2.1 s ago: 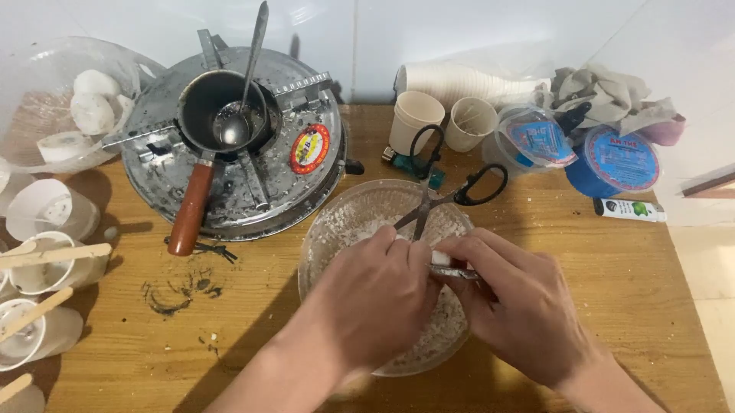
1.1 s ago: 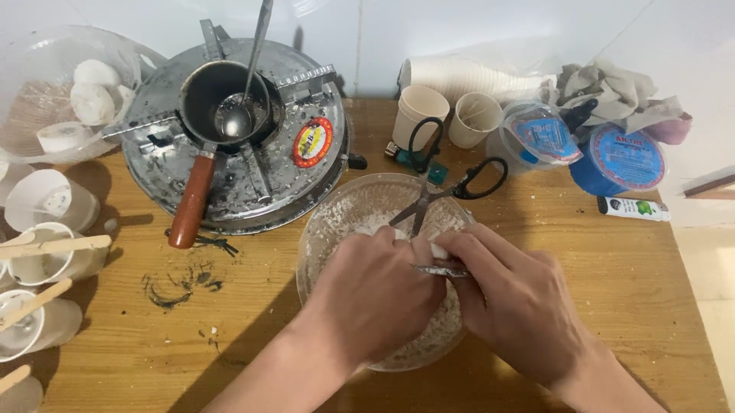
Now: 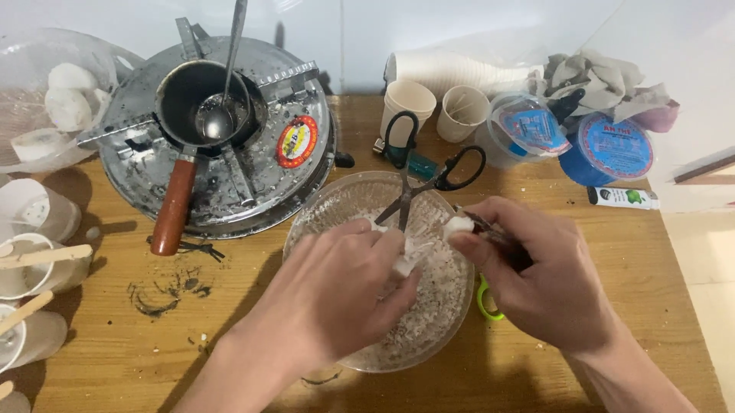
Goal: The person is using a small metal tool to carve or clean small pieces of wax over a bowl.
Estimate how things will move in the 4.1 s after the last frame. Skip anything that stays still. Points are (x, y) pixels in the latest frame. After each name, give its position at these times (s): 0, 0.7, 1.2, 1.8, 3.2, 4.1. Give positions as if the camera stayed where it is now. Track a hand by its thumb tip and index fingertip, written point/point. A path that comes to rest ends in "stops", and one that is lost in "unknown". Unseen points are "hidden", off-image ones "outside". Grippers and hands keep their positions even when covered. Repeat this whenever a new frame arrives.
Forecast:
thin metal blade: (482, 226) (475, 247) (447, 277) (453, 235) (411, 227) (486, 193)
small white wax piece: (402, 262) (396, 258) (416, 279) (360, 224) (347, 250) (349, 258)
left hand: (419, 270)/(386, 275) (404, 267)/(388, 263) (417, 290)/(404, 278) (373, 234)/(354, 230) (352, 259)/(348, 247) (371, 272)/(344, 262)
right hand: (454, 237)/(464, 238) (432, 270)/(427, 243) (451, 269)/(460, 283) (434, 239)/(442, 233) (410, 223)/(426, 227) (434, 228)/(439, 239)

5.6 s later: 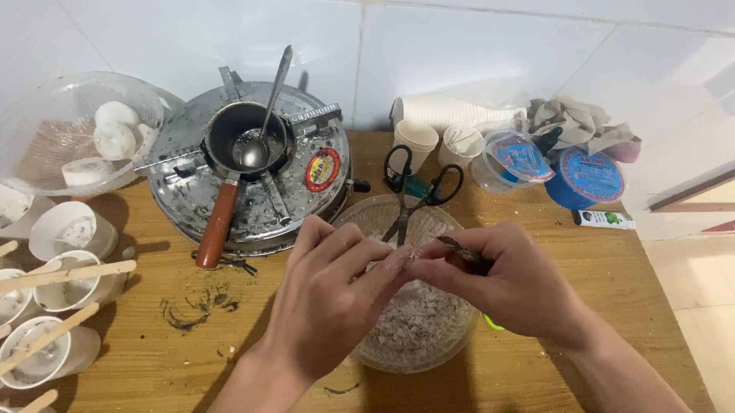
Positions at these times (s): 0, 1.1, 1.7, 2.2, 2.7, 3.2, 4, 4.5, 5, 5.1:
thin metal blade: (462, 250) (455, 293) (427, 319) (422, 325) (428, 327) (431, 288) (434, 242) (467, 249) (469, 299) (470, 309)
tiny round metal wick tab: (410, 259) hidden hidden hidden (509, 210) hidden hidden hidden hidden hidden
left hand: (413, 265)/(407, 249) (399, 251)/(407, 233) (502, 203)/(482, 205) (475, 209)/(473, 198) (517, 199)/(487, 194) (381, 242)/(377, 233) (371, 267)/(369, 246) (432, 290)/(419, 247) (397, 268)/(394, 239) (390, 258)/(388, 235)
right hand: (415, 268)/(420, 281) (440, 266)/(431, 271) (422, 287)/(456, 301) (413, 297)/(451, 310) (411, 299)/(450, 314) (446, 262)/(460, 252) (439, 259)/(452, 256) (439, 276)/(445, 277) (472, 300)/(472, 283) (473, 304)/(461, 303)

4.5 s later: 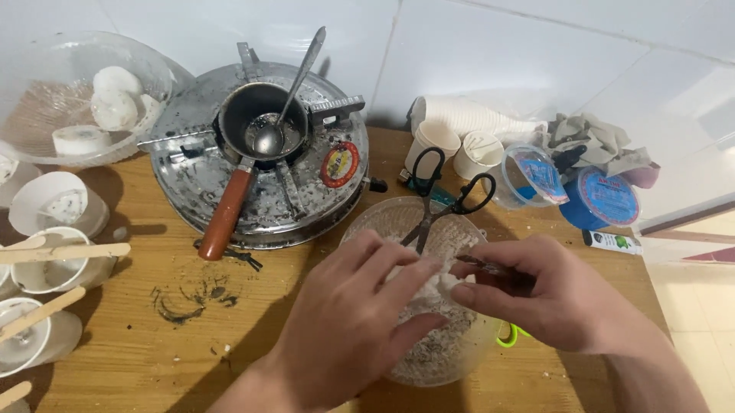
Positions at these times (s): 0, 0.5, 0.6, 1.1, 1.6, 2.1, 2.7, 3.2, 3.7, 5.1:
thin metal blade: (482, 266) (479, 319) (479, 330) (438, 339) (434, 326) (427, 332) (478, 277) (486, 274) (492, 272) (448, 261)
left hand: (451, 311)/(441, 264) (411, 282)/(412, 251) (405, 271)/(407, 246) (391, 275)/(392, 256) (386, 274)/(389, 256) (384, 274)/(387, 253) (416, 311)/(399, 289) (434, 323)/(423, 271) (436, 293)/(432, 280) (346, 201)/(456, 211)
right hand: (451, 292)/(455, 294) (484, 322)/(485, 303) (482, 325)/(470, 323) (449, 333)/(452, 328) (439, 331)/(442, 324) (440, 323)/(460, 324) (463, 288)/(456, 288) (441, 297)/(448, 302) (451, 284)/(438, 294) (464, 271)/(459, 258)

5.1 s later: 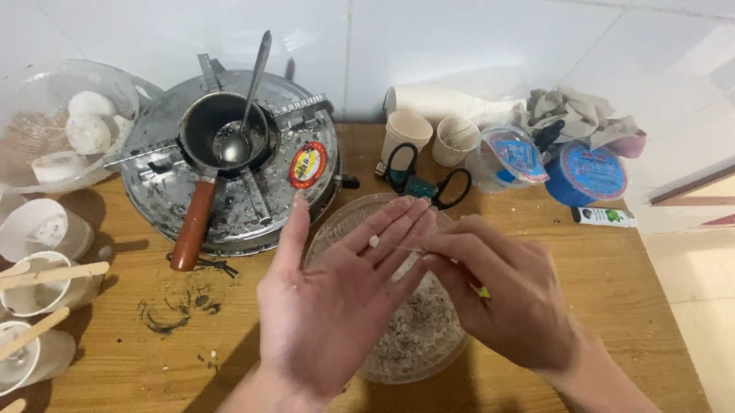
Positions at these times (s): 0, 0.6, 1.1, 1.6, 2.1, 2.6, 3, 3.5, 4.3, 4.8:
thin metal blade: (413, 250) (396, 253) (399, 253) (401, 253) (405, 256) (403, 256) (403, 256) (401, 255) (403, 257) (421, 249)
left hand: (296, 201)/(411, 200) (275, 219)/(406, 201) (267, 216)/(410, 205) (270, 234)/(368, 178) (277, 247)/(391, 189) (276, 247)/(388, 187) (277, 244)/(387, 189) (277, 245)/(364, 181) (275, 247)/(376, 181) (279, 245)/(365, 179)

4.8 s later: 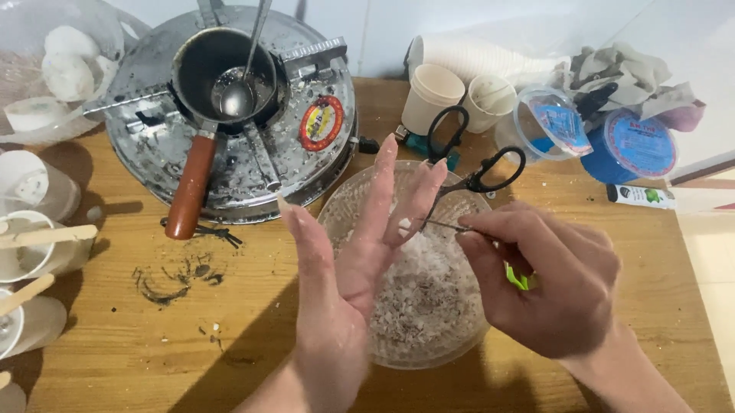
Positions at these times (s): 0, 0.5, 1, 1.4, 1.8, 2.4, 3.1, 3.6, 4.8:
thin metal blade: (450, 226) (435, 234) (431, 238) (461, 216) (459, 215) (452, 215) (460, 210) (442, 249) (427, 264)
left hand: (293, 216)/(392, 142) (315, 235)/(403, 147) (318, 239)/(403, 149) (349, 209)/(414, 158) (371, 285)/(348, 272) (333, 269)/(325, 295) (387, 274)/(391, 245) (424, 266)/(428, 236) (429, 278)/(434, 268)
right hand: (467, 232)/(466, 230) (456, 238)/(459, 233) (453, 243)/(459, 240) (486, 224)/(488, 229) (461, 219)/(459, 219) (455, 219)/(463, 223) (458, 217)/(462, 216) (449, 260)/(446, 229) (445, 262)/(419, 230)

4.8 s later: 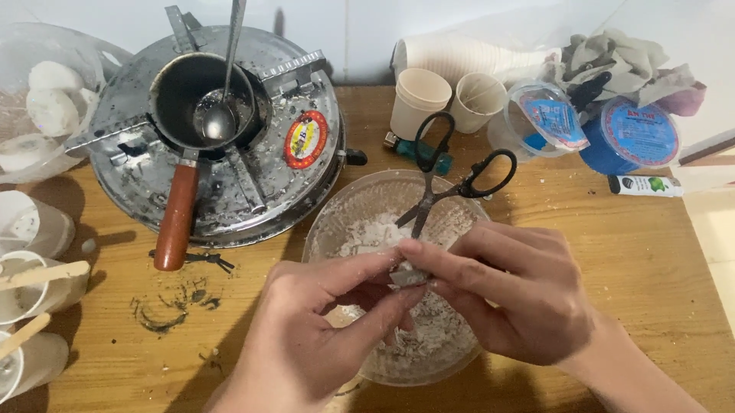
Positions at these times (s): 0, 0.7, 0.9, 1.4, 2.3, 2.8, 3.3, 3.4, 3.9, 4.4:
thin metal blade: (418, 279) (428, 279) (426, 279) (418, 270) (418, 264) (417, 270) (414, 271) (413, 270) (418, 253) (419, 266)
left hand: (420, 294)/(424, 283) (404, 291)/(422, 276) (404, 294)/(423, 276) (407, 289)/(419, 277) (408, 286)/(413, 282) (404, 286)/(407, 260) (409, 285)/(402, 282) (406, 285)/(404, 270) (402, 281)/(399, 246) (401, 280)/(402, 249)
right hand: (436, 275)/(408, 244) (428, 289)/(410, 237) (428, 286)/(407, 235) (439, 271)/(407, 233) (433, 271)/(408, 238) (438, 274)/(402, 235) (430, 275)/(402, 236) (428, 272)/(403, 234) (447, 260)/(415, 218) (437, 273)/(403, 229)

